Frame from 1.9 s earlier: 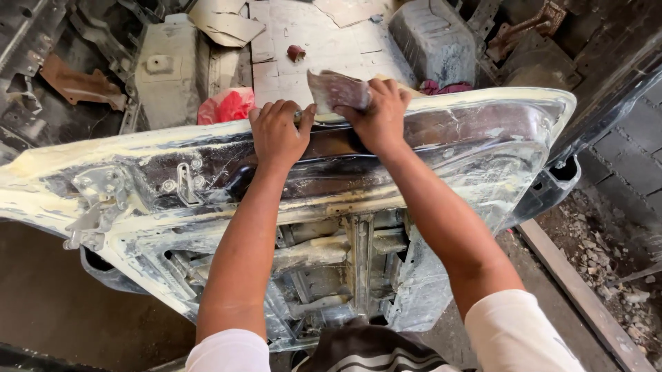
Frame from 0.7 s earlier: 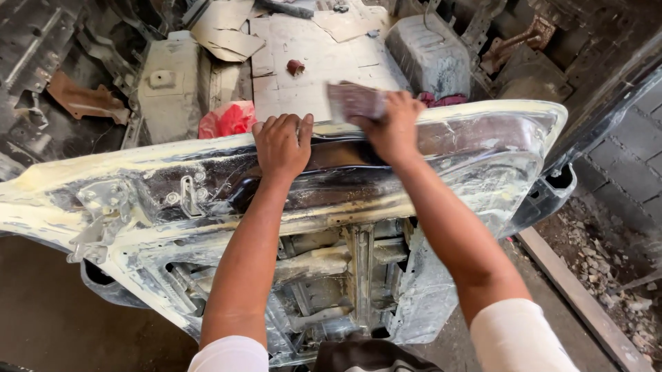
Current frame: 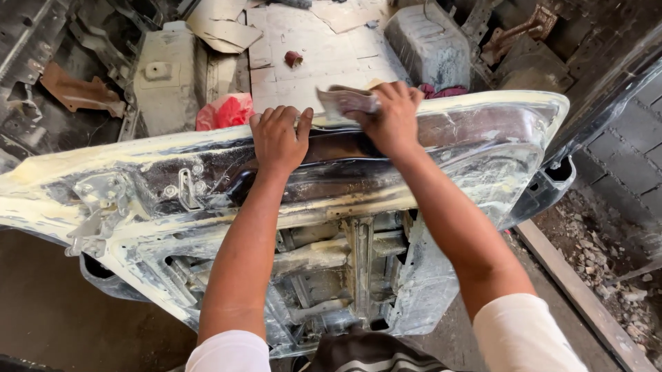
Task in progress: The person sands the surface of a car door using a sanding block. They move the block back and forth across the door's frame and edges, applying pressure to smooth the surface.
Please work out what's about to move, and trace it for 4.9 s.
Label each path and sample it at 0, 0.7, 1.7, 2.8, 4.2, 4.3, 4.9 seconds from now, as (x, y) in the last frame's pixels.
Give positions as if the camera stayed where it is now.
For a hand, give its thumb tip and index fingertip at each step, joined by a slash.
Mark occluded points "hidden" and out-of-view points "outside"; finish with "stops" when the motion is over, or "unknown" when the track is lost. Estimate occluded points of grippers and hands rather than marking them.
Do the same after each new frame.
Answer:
folded reddish sandpaper block: (348, 102) (401, 94) (366, 97) (343, 100) (373, 99) (360, 97) (339, 100)
right hand: (352, 118)/(367, 102) (388, 112)/(405, 100) (358, 120)/(370, 101) (345, 123)/(355, 104) (360, 119)/(369, 101) (355, 120)/(364, 99) (343, 119)/(356, 99)

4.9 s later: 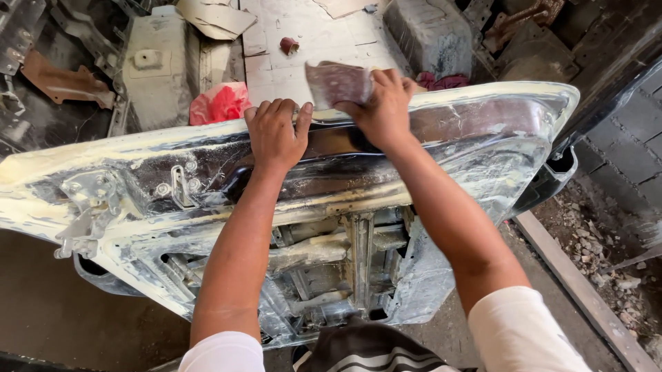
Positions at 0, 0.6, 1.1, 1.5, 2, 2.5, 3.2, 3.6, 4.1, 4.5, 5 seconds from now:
folded reddish sandpaper block: (339, 86) (358, 86) (336, 84) (360, 85) (337, 88) (420, 76) (410, 83) (401, 80) (382, 81) (474, 61) (508, 59)
left hand: (309, 104)/(296, 116) (309, 104)/(294, 116) (308, 104)/(294, 116) (309, 104)/(293, 116) (310, 105)/(294, 116) (334, 108)/(316, 107) (354, 107)/(332, 102) (356, 107)/(333, 102) (352, 105)/(330, 101) (351, 104)/(327, 101) (346, 105)/(322, 101)
right hand: (343, 106)/(357, 85) (353, 107)/(362, 90) (344, 105)/(355, 87) (358, 107)/(370, 96) (344, 108)/(358, 93) (410, 99)/(425, 74) (420, 101)/(433, 80) (409, 99)/(424, 78) (395, 99)/(410, 79) (456, 87)/(468, 72) (487, 85)/(507, 68)

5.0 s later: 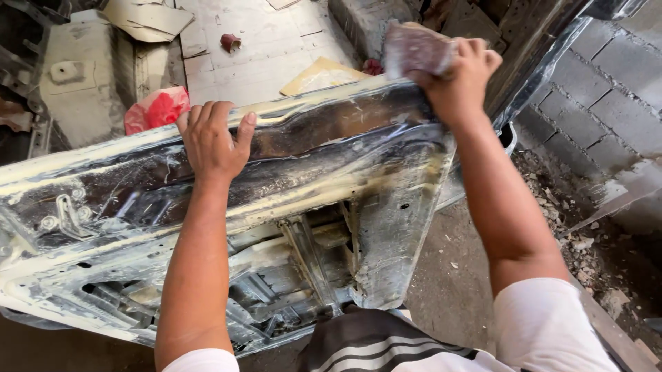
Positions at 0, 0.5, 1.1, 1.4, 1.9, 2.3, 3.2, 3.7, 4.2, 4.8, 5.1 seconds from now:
folded reddish sandpaper block: (419, 52) (374, 63) (444, 57) (409, 56) (399, 61) (403, 60) (391, 63) (298, 84) (333, 79) (314, 84) (355, 74)
right hand: (403, 79)/(420, 61) (381, 88)/(394, 67) (434, 85)/(449, 63) (413, 84)/(428, 65) (404, 85)/(420, 64) (397, 85)/(414, 62) (392, 84)/(408, 59) (315, 101)/(324, 82) (333, 97)/(345, 78) (321, 99)/(330, 82) (356, 95)/(371, 70)

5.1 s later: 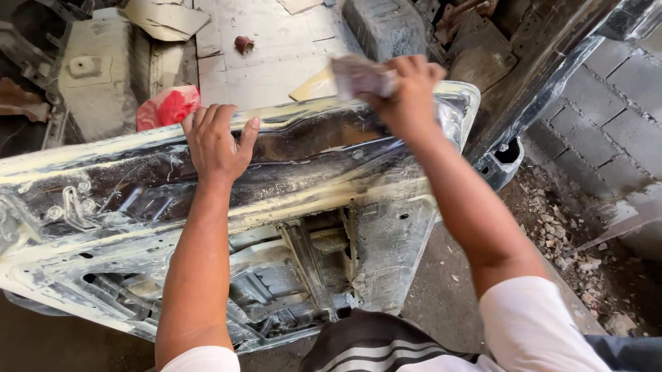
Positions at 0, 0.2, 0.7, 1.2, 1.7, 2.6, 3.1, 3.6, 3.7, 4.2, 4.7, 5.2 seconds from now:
folded reddish sandpaper block: (363, 79) (395, 72) (406, 65) (411, 66) (401, 68) (439, 69) (428, 68) (421, 68) (434, 69) (441, 69) (461, 65) (463, 68)
right hand: (364, 99)/(380, 75) (383, 95)/(399, 69) (404, 92)/(424, 68) (414, 90)/(432, 71) (407, 89)/(425, 71) (427, 94)/(452, 67) (417, 94)/(437, 69) (414, 94)/(436, 71) (422, 91)/(445, 69) (429, 93)/(451, 70) (442, 90)/(466, 67) (444, 94)/(464, 73)

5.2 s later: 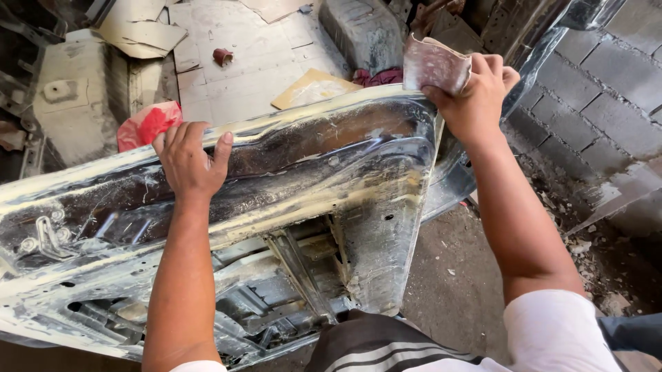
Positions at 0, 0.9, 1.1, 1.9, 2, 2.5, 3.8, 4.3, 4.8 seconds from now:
folded reddish sandpaper block: (435, 66) (323, 86) (384, 75) (272, 106) (245, 115) (394, 74) (321, 141) (343, 132) (374, 123)
left hand: (231, 132)/(210, 128) (231, 134)/(209, 129) (232, 134)/(208, 130) (236, 133)/(213, 129) (236, 134)/(214, 128) (269, 136)/(222, 96) (300, 137)/(311, 124) (328, 134)/(337, 120) (347, 121)/(359, 110)
right hand: (420, 92)/(437, 71) (334, 108)/(343, 79) (371, 98)/(382, 75) (281, 120)/(291, 104) (265, 124)/(277, 112) (388, 94)/(405, 81) (354, 158)/(364, 135) (363, 155)/(380, 129) (367, 154)/(384, 129)

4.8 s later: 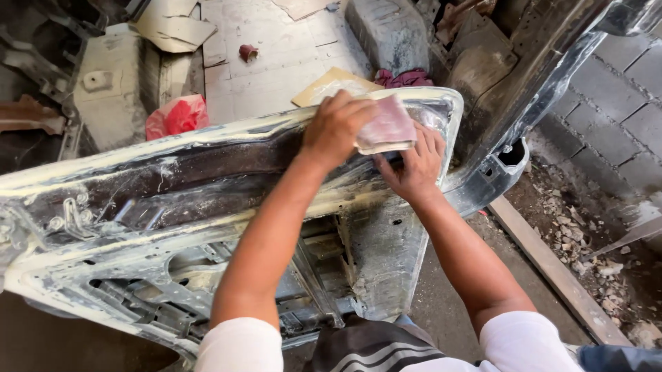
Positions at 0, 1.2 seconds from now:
folded reddish sandpaper block: (384, 124) (412, 130)
left hand: (356, 121)/(369, 111) (390, 111)/(395, 114)
right hand: (374, 155)/(392, 130) (363, 164)/(377, 141)

